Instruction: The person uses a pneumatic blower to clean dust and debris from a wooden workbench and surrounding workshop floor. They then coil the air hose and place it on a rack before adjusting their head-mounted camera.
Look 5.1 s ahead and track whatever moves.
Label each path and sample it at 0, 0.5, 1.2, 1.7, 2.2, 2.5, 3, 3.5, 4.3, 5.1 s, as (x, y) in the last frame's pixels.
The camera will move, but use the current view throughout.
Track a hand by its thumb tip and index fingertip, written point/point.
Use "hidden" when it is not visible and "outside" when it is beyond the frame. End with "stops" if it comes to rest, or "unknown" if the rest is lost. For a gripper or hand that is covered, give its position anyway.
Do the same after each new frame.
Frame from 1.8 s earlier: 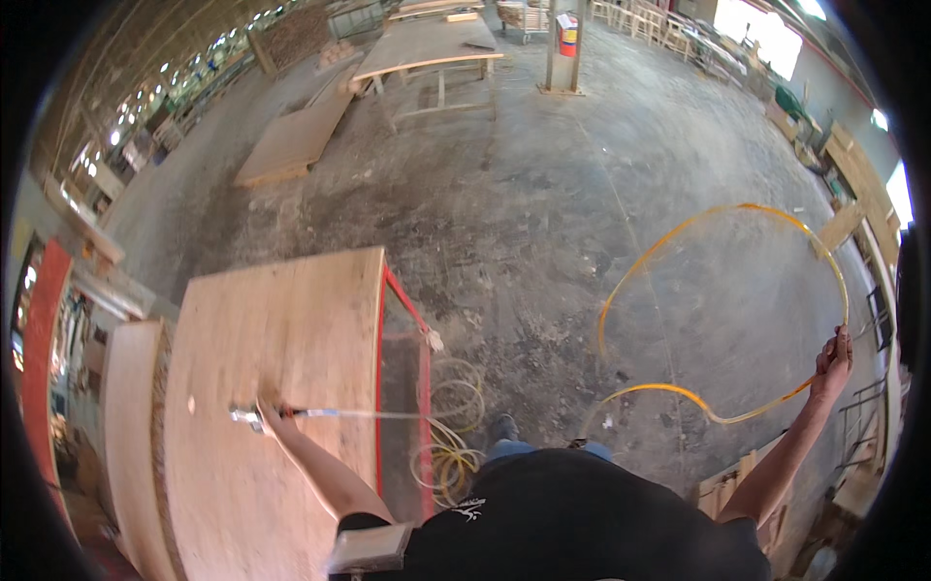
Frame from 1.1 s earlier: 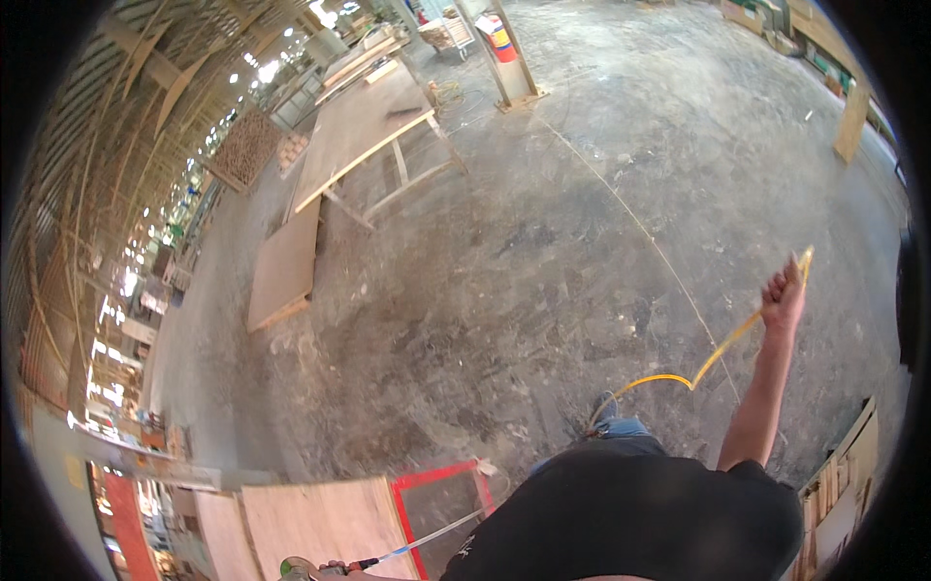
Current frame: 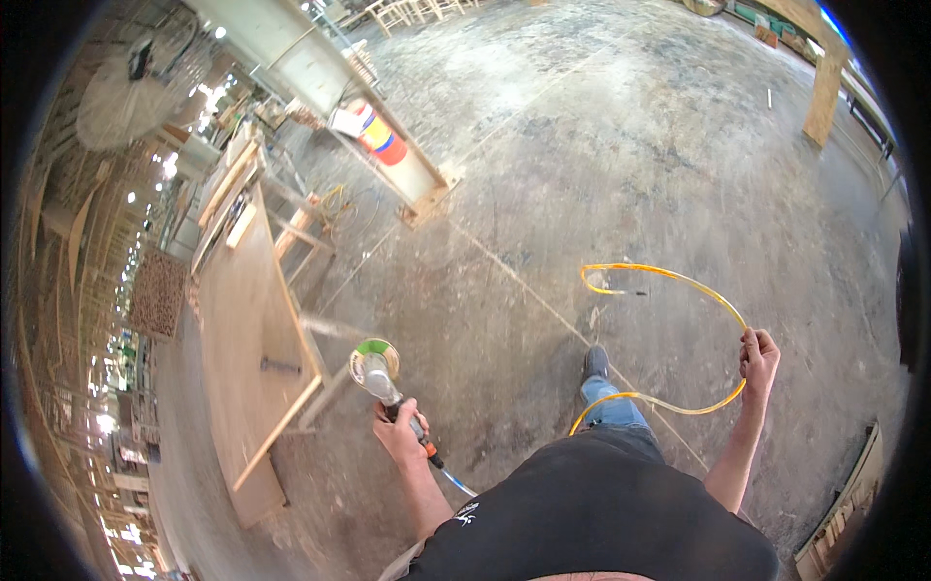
pneumatic sander with green disc: (381, 381) (423, 261) (416, 81) (391, 89) (353, 75) (347, 90) (321, 109) (276, 127) (245, 143) (234, 152)
yellow and clear air hose: (720, 301) (611, 74) (524, 28) (431, 30) (388, 44) (362, 51) (297, 84) (282, 102) (266, 109) (256, 112)
left hand: (411, 402)/(399, 399) (438, 255)/(433, 258) (425, 73)/(420, 74) (400, 74)/(394, 77) (362, 61)/(358, 63) (351, 75)/(349, 77) (322, 95)/(321, 98) (279, 112)/(276, 116) (247, 130)/(246, 133) (236, 141)/(236, 143)
right hand: (748, 328)/(743, 340) (628, 79)/(631, 88) (536, 28)/(537, 31) (439, 24)/(439, 24) (395, 36)/(395, 37) (367, 43)/(368, 43) (306, 75)/(304, 76) (287, 98)/(286, 99) (273, 101)/(273, 102) (263, 103)/(263, 103)

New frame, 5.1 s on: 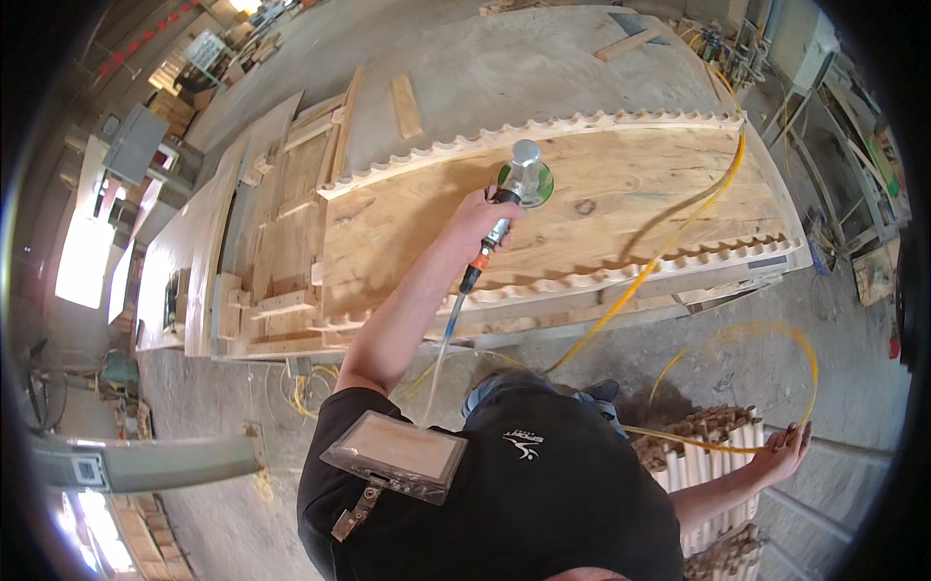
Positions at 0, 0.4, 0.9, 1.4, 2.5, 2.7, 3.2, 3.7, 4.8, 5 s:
pneumatic sander with green disc: (519, 177) (536, 175) (500, 184) (571, 161) stops
yellow and clear air hose: (807, 356) (831, 387) (900, 276) (878, 258) (826, 140) (827, 132) (781, 135) (760, 103) (733, 71) (733, 71)
left hand: (522, 213)/(514, 207) (547, 203)/(541, 196) (503, 207)/(476, 191) (818, 207)/(805, 187) (766, 126)/(770, 128) (766, 109)/(770, 113) (720, 53)/(723, 57) (726, 59)/(724, 62) (707, 51)/(707, 55) (707, 51)/(706, 54)
right hand: (799, 432)/(808, 425) (890, 364)/(891, 364) (897, 309)/(902, 304) (881, 289)/(880, 285) unknown

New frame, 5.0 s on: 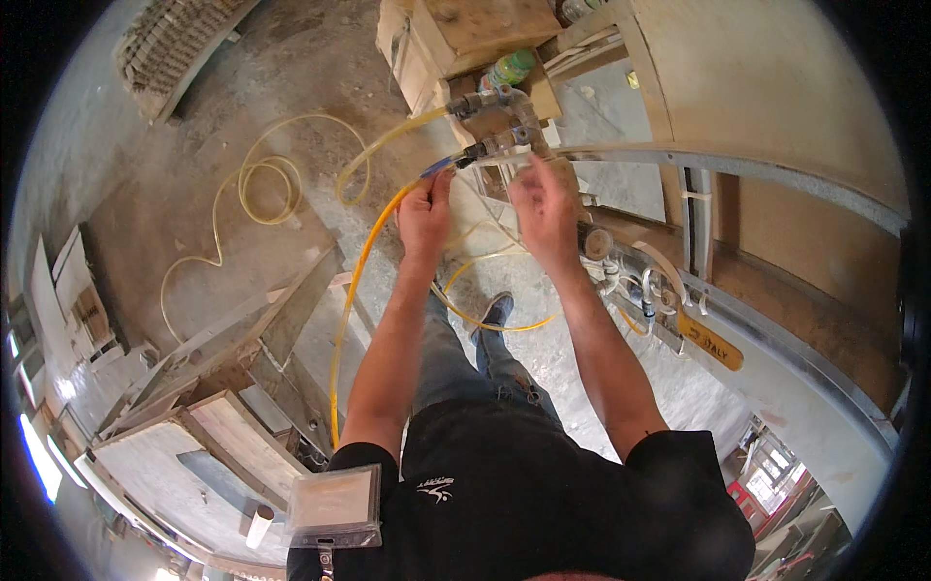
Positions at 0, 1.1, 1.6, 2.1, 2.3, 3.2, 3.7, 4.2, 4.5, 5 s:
yellow and clear air hose: (487, 325) (491, 333) (437, 211) (457, 284) (487, 455) (464, 490) (470, 468) (525, 405) (455, 451) (455, 451)
left hand: (448, 175)/(447, 172) (477, 163)/(471, 160) (444, 283)/(438, 277) (470, 417)/(461, 406) (457, 479)/(449, 474) (580, 492)/(580, 489) (554, 508)/(553, 505) (577, 501)/(576, 498) (590, 496)/(590, 493) (609, 496)/(609, 492)
right hand: (511, 188)/(525, 158) (502, 121)/(533, 94) (494, 203)/(507, 157) (483, 353)/(470, 336) (523, 329)/(512, 316) (495, 532)/(485, 527) (509, 491)/(502, 486) (530, 431)/(527, 425) (535, 428)/(530, 418) (501, 431)/(492, 421)

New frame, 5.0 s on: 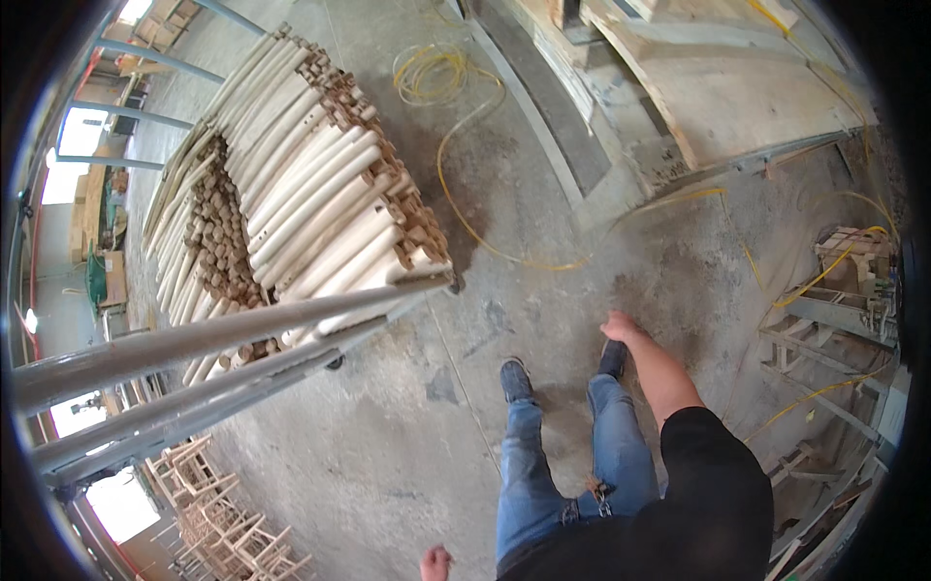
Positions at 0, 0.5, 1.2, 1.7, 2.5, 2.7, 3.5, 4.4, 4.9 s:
yellow and clear air hose: (553, 266) (553, 266) (562, 425) (680, 373) (575, 249) (564, 233) (560, 274) (576, 262) (595, 285)
left hand: (451, 555)/(446, 549) (477, 542)/(471, 542) (548, 446)/(549, 406) (547, 364)/(543, 356) outside outside outside outside outside
right hand: (603, 329)/(609, 314) (541, 272)/(538, 251) (584, 455)/(578, 446) unknown

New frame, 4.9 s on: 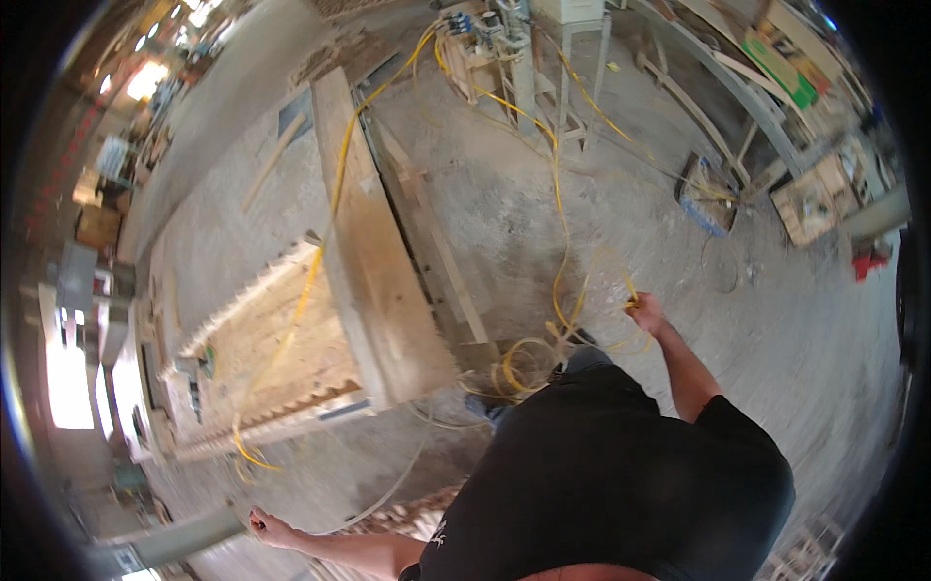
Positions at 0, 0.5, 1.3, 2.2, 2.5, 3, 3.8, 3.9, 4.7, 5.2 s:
yellow and clear air hose: (531, 363) (579, 365) (688, 486) (617, 485) (651, 446) (689, 348) (675, 304) (685, 304) (631, 418) outside
left hand: (253, 508)/(256, 511) (521, 448)/(497, 446) outside (716, 546)/(717, 540) (659, 478)/(659, 468) (711, 407)/(684, 432) unknown
right hand: (624, 309)/(629, 307) (689, 176)/(674, 157) (679, 451)/(673, 446) (655, 419)/(643, 415) (680, 447)/(667, 451) (670, 410)/(658, 409) (625, 286)/(618, 284) (633, 299)/(628, 299) (696, 411)/(681, 406) (634, 299)/(631, 304)

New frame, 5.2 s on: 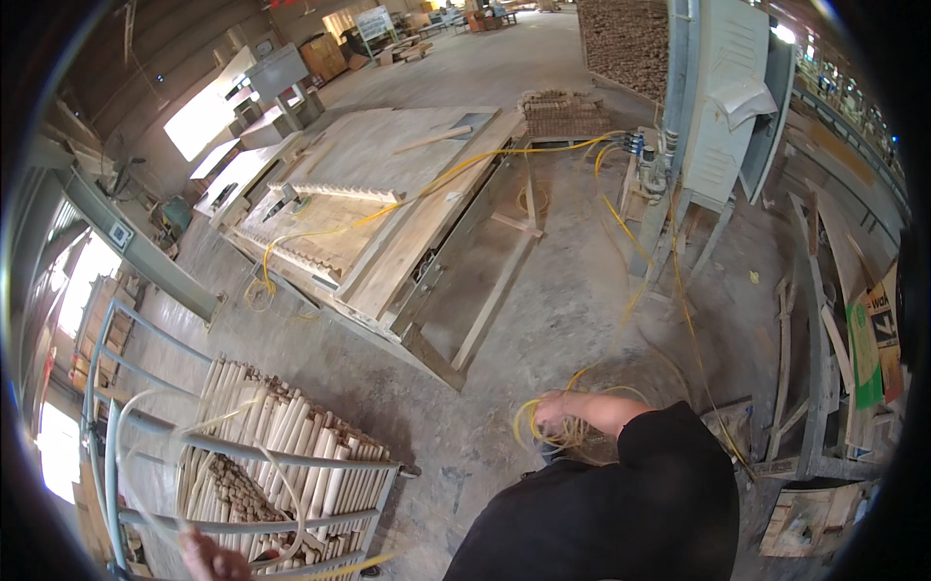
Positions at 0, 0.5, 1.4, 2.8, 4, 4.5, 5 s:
yellow and clear air hose: (233, 472) (362, 480) (224, 438) (215, 450) (266, 459) (323, 488) (387, 435)
left hand: (193, 539)/(200, 529) (360, 505)/(358, 506) (205, 501)/(201, 489) (159, 531)/(150, 493) (238, 551)/(215, 499) (334, 528)/(321, 524) (349, 459)/(357, 459)
right hand: (551, 424)/(547, 427) (481, 395)/(492, 392) (554, 445)/(540, 447) (588, 438)/(583, 439) (566, 447)/(553, 448) (491, 368)/(503, 374) (465, 443)/(456, 439)

